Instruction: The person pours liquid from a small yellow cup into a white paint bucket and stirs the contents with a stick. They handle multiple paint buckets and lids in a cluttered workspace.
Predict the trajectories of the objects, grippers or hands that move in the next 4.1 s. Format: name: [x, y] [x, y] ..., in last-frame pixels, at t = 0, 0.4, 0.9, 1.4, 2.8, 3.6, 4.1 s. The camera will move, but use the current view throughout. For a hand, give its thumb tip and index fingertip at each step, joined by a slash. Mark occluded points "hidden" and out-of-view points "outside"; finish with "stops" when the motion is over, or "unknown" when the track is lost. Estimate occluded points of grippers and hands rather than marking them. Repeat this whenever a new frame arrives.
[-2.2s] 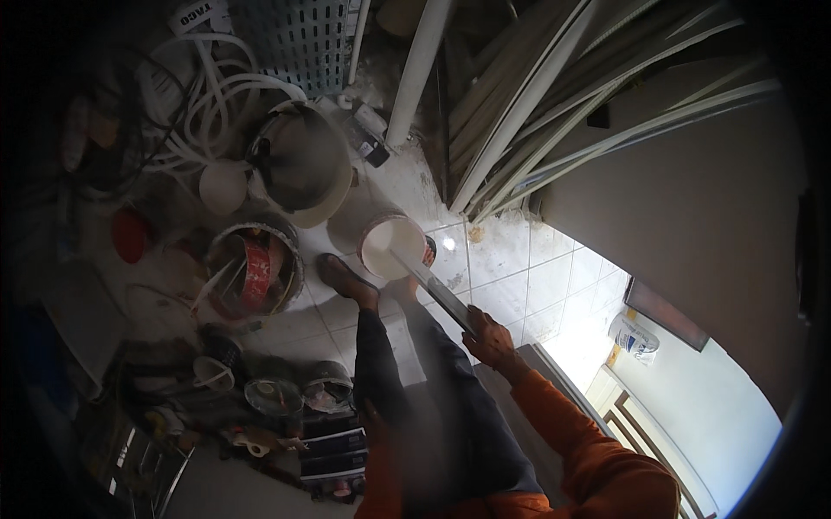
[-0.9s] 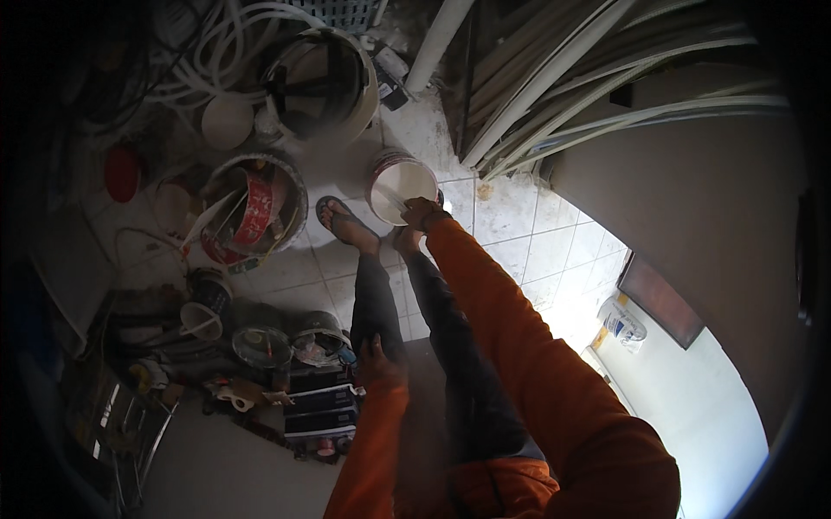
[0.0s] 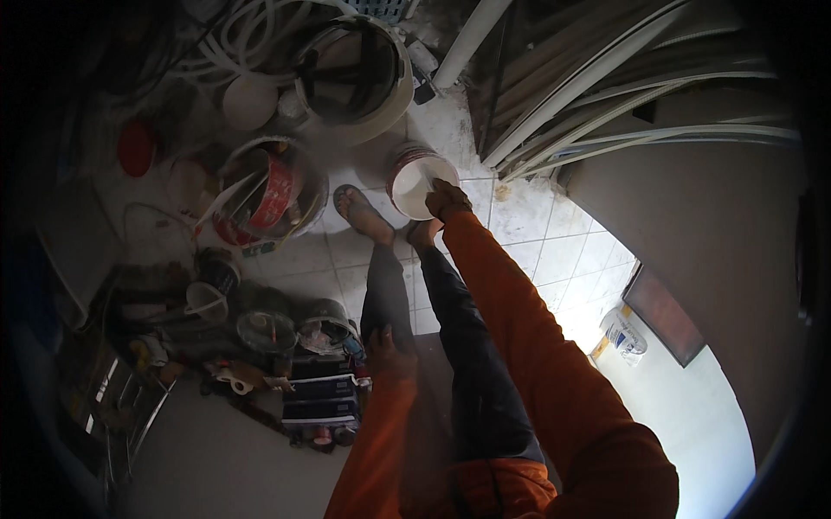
flat metal stirring stick: [428, 180] [419, 180] [433, 185] [444, 184] [450, 192] [449, 181] [426, 186]
right hand: [428, 196]/[434, 185] [427, 197]/[430, 184] [435, 199]/[438, 189] [437, 201]/[441, 188] [435, 206]/[442, 198] [443, 196]/[451, 180] [431, 196]/[435, 181]

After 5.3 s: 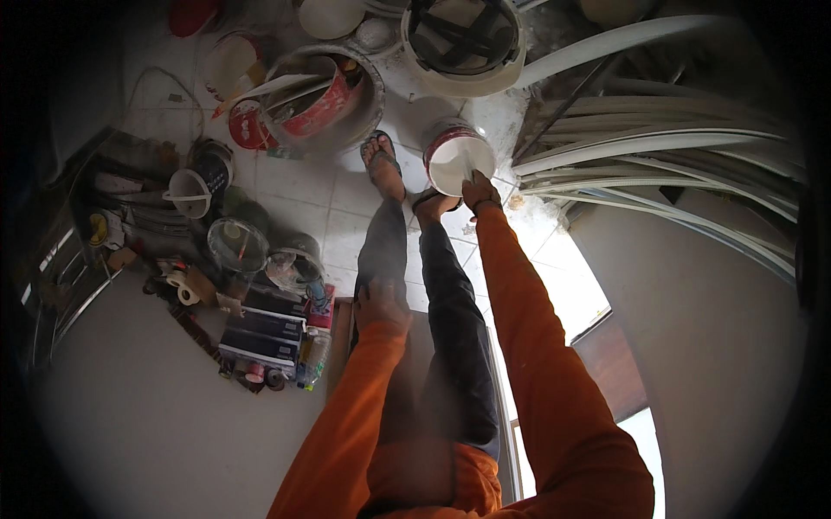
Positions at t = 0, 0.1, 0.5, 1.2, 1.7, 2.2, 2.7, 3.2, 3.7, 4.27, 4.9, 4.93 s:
flat metal stirring stick: [469, 167] [479, 172] [485, 174] [485, 180] [465, 178] [476, 169] [482, 170] [497, 179] [492, 182] [479, 182] [484, 179] [486, 181]
right hand: [482, 181]/[494, 170] [474, 184]/[486, 174] [480, 187]/[486, 188] [482, 188]/[486, 190] [471, 188]/[476, 189] [476, 183]/[481, 187] [481, 185]/[487, 186] [495, 191]/[499, 187] [488, 193]/[495, 189] [486, 191]/[492, 187] [482, 193]/[488, 195] [484, 193]/[489, 194]

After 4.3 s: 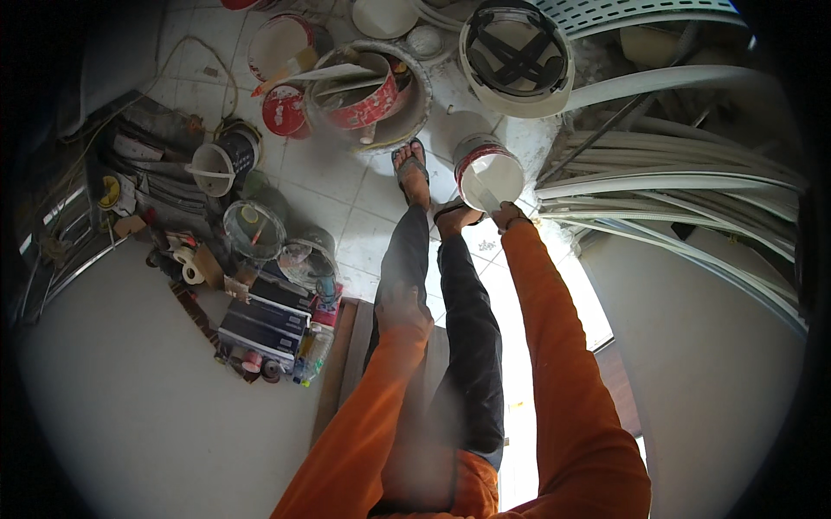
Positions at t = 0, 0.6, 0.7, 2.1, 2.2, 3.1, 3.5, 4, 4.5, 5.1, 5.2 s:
flat metal stirring stick: [490, 201] [495, 198] [496, 200] [492, 198] [493, 192] [487, 193] [490, 187] [502, 196] [499, 180] [501, 180] [504, 188]
right hand: [496, 210]/[501, 207] [493, 212]/[497, 214] [494, 211]/[498, 214] [491, 206]/[496, 205] [491, 205]/[498, 207] [488, 204]/[493, 200] [488, 202]/[496, 198] [506, 202]/[514, 199] [499, 190]/[505, 193] [497, 194]/[502, 196] [500, 198]/[507, 197]

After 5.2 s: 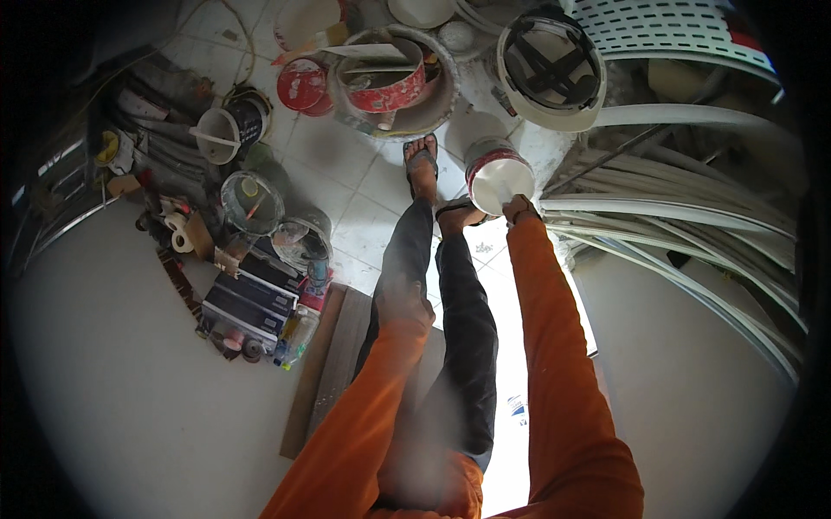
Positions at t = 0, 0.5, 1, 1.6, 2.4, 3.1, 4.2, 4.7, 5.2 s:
flat metal stirring stick: [506, 193] [503, 184] [475, 195] [499, 186] [495, 201] [494, 191] [487, 198] [500, 204] [507, 197]
left hand: [420, 299]/[415, 284] [416, 300]/[410, 285] [401, 306]/[394, 292] [405, 306]/[399, 292] [415, 301]/[409, 289] [412, 304]/[405, 291] [412, 306]/[402, 293] [425, 295]/[416, 284] [426, 294]/[416, 284]
right hand: [501, 203]/[508, 203] [497, 196]/[502, 200] [474, 205]/[482, 206] [491, 200]/[495, 203] [495, 205]/[497, 206] [490, 201]/[492, 210] [487, 208]/[489, 215] [502, 209]/[508, 209] [502, 204]/[510, 204]

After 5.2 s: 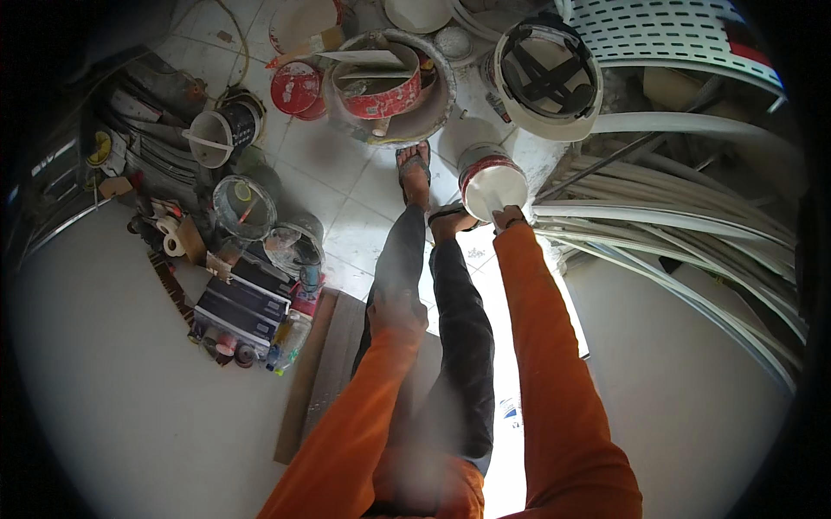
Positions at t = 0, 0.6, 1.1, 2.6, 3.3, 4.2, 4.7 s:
flat metal stirring stick: [495, 204] [476, 207] [519, 209] [494, 191] [485, 211] [485, 211] [489, 200]
left hand: [416, 303]/[405, 292] [406, 308]/[396, 298] [430, 298]/[422, 286] [407, 310]/[394, 299] [407, 308]/[398, 296] [406, 309]/[396, 298] [403, 311]/[394, 301]
right hand: [490, 211]/[498, 211] [480, 213]/[484, 213] [516, 217]/[520, 216] [489, 204]/[501, 204] [482, 215]/[489, 213] stops

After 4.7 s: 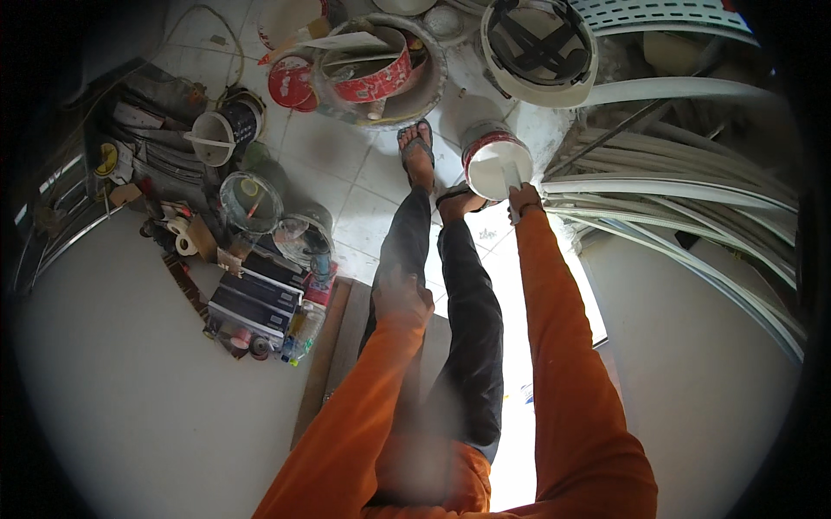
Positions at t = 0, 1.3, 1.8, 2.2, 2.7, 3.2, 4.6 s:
flat metal stirring stick: [512, 176] [512, 171] [500, 172] [509, 168] [492, 185] [529, 179] [494, 177]
right hand: [507, 186]/[513, 193] [507, 187]/[515, 183] [506, 186]/[511, 181] [503, 184]/[514, 184] [491, 193]/[495, 193] [530, 190]/[533, 184] [494, 186]/[498, 193]

